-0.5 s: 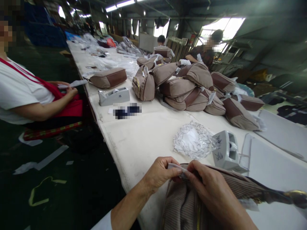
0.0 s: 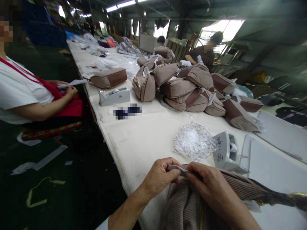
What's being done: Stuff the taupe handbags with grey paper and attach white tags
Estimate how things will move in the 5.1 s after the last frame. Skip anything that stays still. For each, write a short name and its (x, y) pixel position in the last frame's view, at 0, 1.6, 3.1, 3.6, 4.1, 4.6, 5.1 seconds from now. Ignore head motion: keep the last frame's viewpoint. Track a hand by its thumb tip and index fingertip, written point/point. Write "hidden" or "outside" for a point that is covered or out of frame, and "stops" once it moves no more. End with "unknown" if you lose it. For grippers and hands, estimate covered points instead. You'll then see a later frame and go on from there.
taupe corduroy handbag with gold zippers: (204, 201) (212, 201) hidden (211, 200) (227, 220) (222, 215) (226, 219)
small white paper wrap: (177, 169) (184, 181) hidden (188, 181) (212, 203) (210, 202) (210, 202)
left hand: (181, 173)/(183, 172) (190, 175)/(186, 183) unknown
right hand: (187, 172)/(186, 181) (198, 195)/(192, 191) (250, 169)/(250, 176) unknown

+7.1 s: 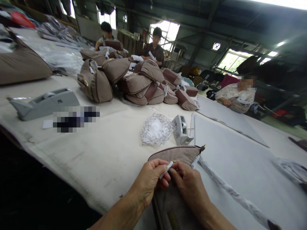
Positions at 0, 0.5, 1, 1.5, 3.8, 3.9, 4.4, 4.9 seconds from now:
taupe corduroy handbag with gold zippers: (177, 184) (174, 180) (171, 178) (171, 178) (176, 170) (176, 172) (171, 177) (171, 178)
small white paper wrap: (167, 168) (169, 168) (169, 173) (161, 173) (163, 171) (165, 171) (171, 170) (171, 173)
left hand: (168, 166)/(170, 166) (169, 167)/(164, 162) (168, 176)/(164, 158) (166, 169)/(157, 152) (167, 171)/(165, 174) (166, 172)/(167, 175) (168, 179)/(173, 176) (168, 179)/(173, 176)
right hand: (172, 169)/(170, 173) (173, 169)/(175, 175) (170, 162)/(166, 168) (165, 162)/(168, 168) (197, 143)/(199, 146) (204, 138)/(206, 141) (172, 165)/(180, 172) (171, 173)/(179, 178)

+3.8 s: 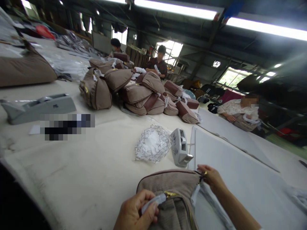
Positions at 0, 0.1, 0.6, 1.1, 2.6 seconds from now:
taupe corduroy handbag with gold zippers: (170, 201) (170, 205) (162, 215) (162, 217) outside
small white paper wrap: (154, 203) (156, 202) (163, 204) (162, 207) (158, 206)
left hand: (158, 203)/(157, 206) (157, 205)/(158, 208) (158, 218)/(165, 213) (158, 218)/(165, 213) (159, 207)/(153, 217)
right hand: (197, 163)/(199, 167) (205, 158)/(207, 162) (164, 199)/(173, 209) (163, 208)/(172, 217) (158, 209)/(159, 199)

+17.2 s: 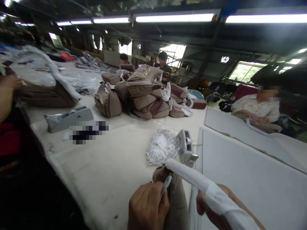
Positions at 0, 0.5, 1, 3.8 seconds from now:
taupe corduroy handbag with gold zippers: (174, 199) (164, 201) (164, 203) hidden
right hand: (198, 201)/(201, 209) (167, 178)/(175, 194) (169, 188)/(172, 196) (167, 146)/(165, 143)

